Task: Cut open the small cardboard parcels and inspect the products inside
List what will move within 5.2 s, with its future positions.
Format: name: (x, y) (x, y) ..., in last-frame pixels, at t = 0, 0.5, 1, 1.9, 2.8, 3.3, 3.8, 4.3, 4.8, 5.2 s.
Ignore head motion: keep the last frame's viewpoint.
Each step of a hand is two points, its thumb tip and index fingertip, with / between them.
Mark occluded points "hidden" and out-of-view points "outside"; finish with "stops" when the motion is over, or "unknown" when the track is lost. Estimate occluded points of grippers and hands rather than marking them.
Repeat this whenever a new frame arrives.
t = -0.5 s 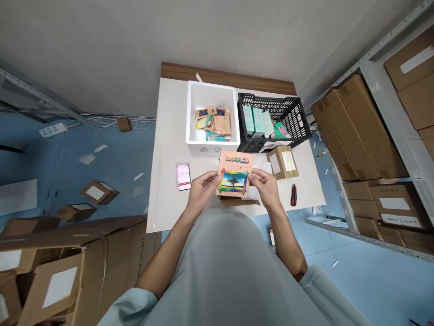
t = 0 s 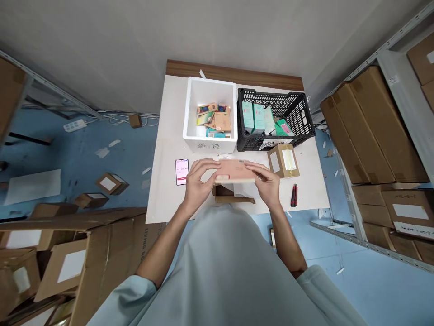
peach product box with colorful tree picture: (235, 170) (235, 168) (235, 173) (238, 170) (226, 171) (222, 126) stops
white foam wrapping sheet: (243, 189) (243, 189) (243, 189) (243, 189) (243, 189) (243, 189) (240, 161) (243, 164) (236, 163) (247, 172)
left hand: (219, 170)/(220, 170) (224, 172)/(218, 170) (223, 171)/(219, 181) (233, 188)/(237, 184) (209, 174)/(211, 168) (205, 151)/(207, 141) (227, 163)/(226, 151) (243, 162)/(245, 154) (221, 147)/(222, 146) (249, 181)/(250, 166)
right hand: (249, 171)/(244, 169) (252, 172)/(253, 165) (247, 175)/(246, 178) (230, 183)/(231, 178) (231, 173)/(231, 170) (251, 144)/(252, 140) (250, 162)/(251, 162) (253, 157)/(256, 147) (257, 162)/(255, 161) (249, 174)/(248, 161)

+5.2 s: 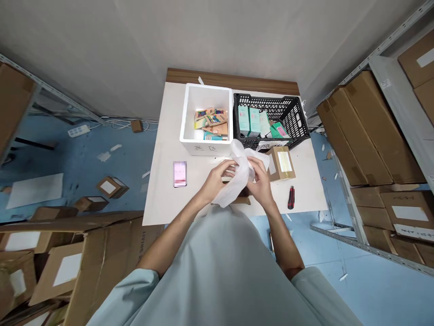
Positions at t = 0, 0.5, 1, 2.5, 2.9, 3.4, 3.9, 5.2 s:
white foam wrapping sheet: (239, 172) (241, 183) (236, 197) (228, 188) (251, 202) (322, 251) hidden hidden
open small cardboard box: (241, 197) (241, 197) (241, 197) (225, 194) (252, 213) (348, 275) hidden hidden
taped cardboard parcel with white labels: (281, 164) (281, 164) (281, 164) (281, 164) (281, 164) (281, 164) (281, 164) (225, 188)
left hand: (240, 181)/(242, 166) (228, 181)/(226, 185) (228, 198)/(232, 189) (210, 184)/(213, 186) (231, 195)/(234, 189) (306, 238)/(304, 229) (308, 216)/(304, 211) (216, 196)/(211, 183)
right hand: (241, 175)/(240, 162) (244, 193)/(252, 167) (235, 193)/(229, 193) (253, 185)/(246, 185) (279, 220)/(270, 209) (342, 291)/(334, 276) (335, 230)/(333, 225) (241, 203)/(237, 182)

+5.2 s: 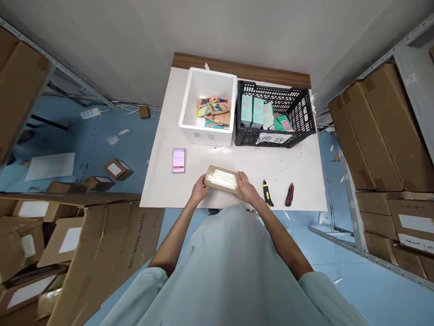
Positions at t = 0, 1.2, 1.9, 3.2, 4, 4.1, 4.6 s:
left hand: (211, 186)/(208, 173) (205, 193)/(202, 177) (210, 185)/(208, 182) (202, 184)/(204, 184) (206, 188)/(209, 185) stops
right hand: (236, 195)/(233, 173) (225, 190)/(239, 171) (242, 185)/(242, 182) (247, 186)/(245, 188) (244, 188)/(243, 188) (243, 187)/(243, 188) (244, 192)/(245, 192)

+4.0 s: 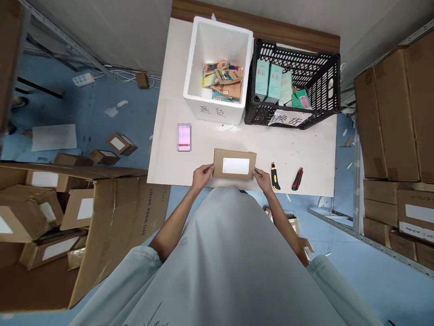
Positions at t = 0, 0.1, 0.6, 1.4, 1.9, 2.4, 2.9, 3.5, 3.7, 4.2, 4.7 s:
taped cardboard parcel with white labels: (235, 165) (235, 165) (235, 165) (245, 164) (229, 163) (217, 161) (236, 165) (238, 161) (237, 165) stops
left hand: (213, 168)/(215, 165) (214, 168)/(216, 165) (216, 168)/(216, 165) (235, 174)/(237, 171) (208, 170)/(209, 167) (200, 168)/(201, 166) (218, 169)/(217, 169) (217, 160)/(217, 158) (217, 165)/(217, 163) stops

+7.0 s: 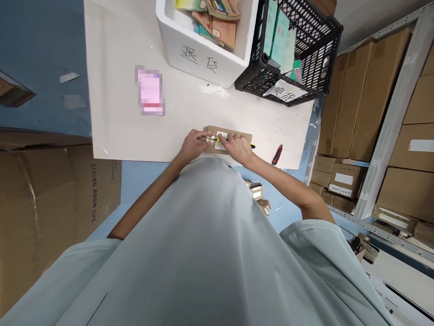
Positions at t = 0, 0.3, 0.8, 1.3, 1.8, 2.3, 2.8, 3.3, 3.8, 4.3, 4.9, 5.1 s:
taped cardboard parcel with white labels: (228, 140) (227, 141) (225, 141) (219, 141) (221, 140) (234, 142) (236, 144) (236, 142) (235, 144) (235, 143) stops
yellow and black utility knife: (224, 139) (251, 145) (261, 145) (263, 146) (259, 151) (254, 148) (233, 155) (229, 154) (228, 158) (247, 164) (261, 152) (260, 150)
left hand: (209, 143)/(210, 136) (208, 143)/(209, 136) (210, 141)/(207, 135) (206, 136)/(199, 135) (196, 137)/(191, 136) (213, 133)/(212, 130) (223, 134)/(221, 132) (223, 134)/(222, 131) (221, 134)/(222, 132) (220, 133)/(222, 131) (246, 148)/(250, 140) (247, 149)/(251, 139)
right hand: (230, 143)/(221, 136) (242, 145)/(236, 141) (258, 148)/(254, 144) (254, 144)/(250, 143) (247, 147)/(245, 147) (247, 147)/(247, 143) (227, 157)/(231, 143) (223, 155)/(226, 142) (226, 164)/(226, 151) (240, 167)/(241, 155) (255, 151)/(253, 144) (253, 150)/(252, 142)

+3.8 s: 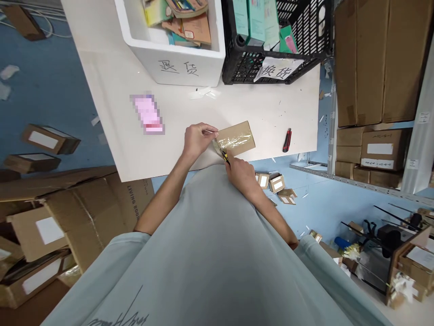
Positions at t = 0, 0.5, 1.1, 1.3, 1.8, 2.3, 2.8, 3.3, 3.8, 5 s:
taped cardboard parcel with white labels: (235, 140) (234, 139) (232, 139) (231, 139) (232, 140) (233, 139) (232, 139) (245, 137) (239, 139) (229, 137)
yellow and black utility knife: (226, 158) (245, 160) (257, 144) (256, 142) (254, 142) (262, 158) (273, 149) (272, 142) (260, 137) (258, 139)
left hand: (217, 134)/(217, 132) (215, 134)/(217, 131) (246, 142)/(248, 132) (247, 143)/(250, 131) (249, 143)/(249, 131) (250, 142)/(250, 131) (252, 134)/(252, 135) (252, 121)/(245, 120) (220, 122)/(202, 117) (206, 136)/(200, 141)
right hand: (227, 163)/(226, 150) (243, 163)/(242, 151) (256, 143)/(254, 135) (254, 142)/(253, 134) (253, 143)/(254, 135) (262, 161)/(263, 152) (272, 151)/(271, 143) (270, 141)/(266, 137) (257, 129)/(255, 134) (256, 134)/(255, 139)

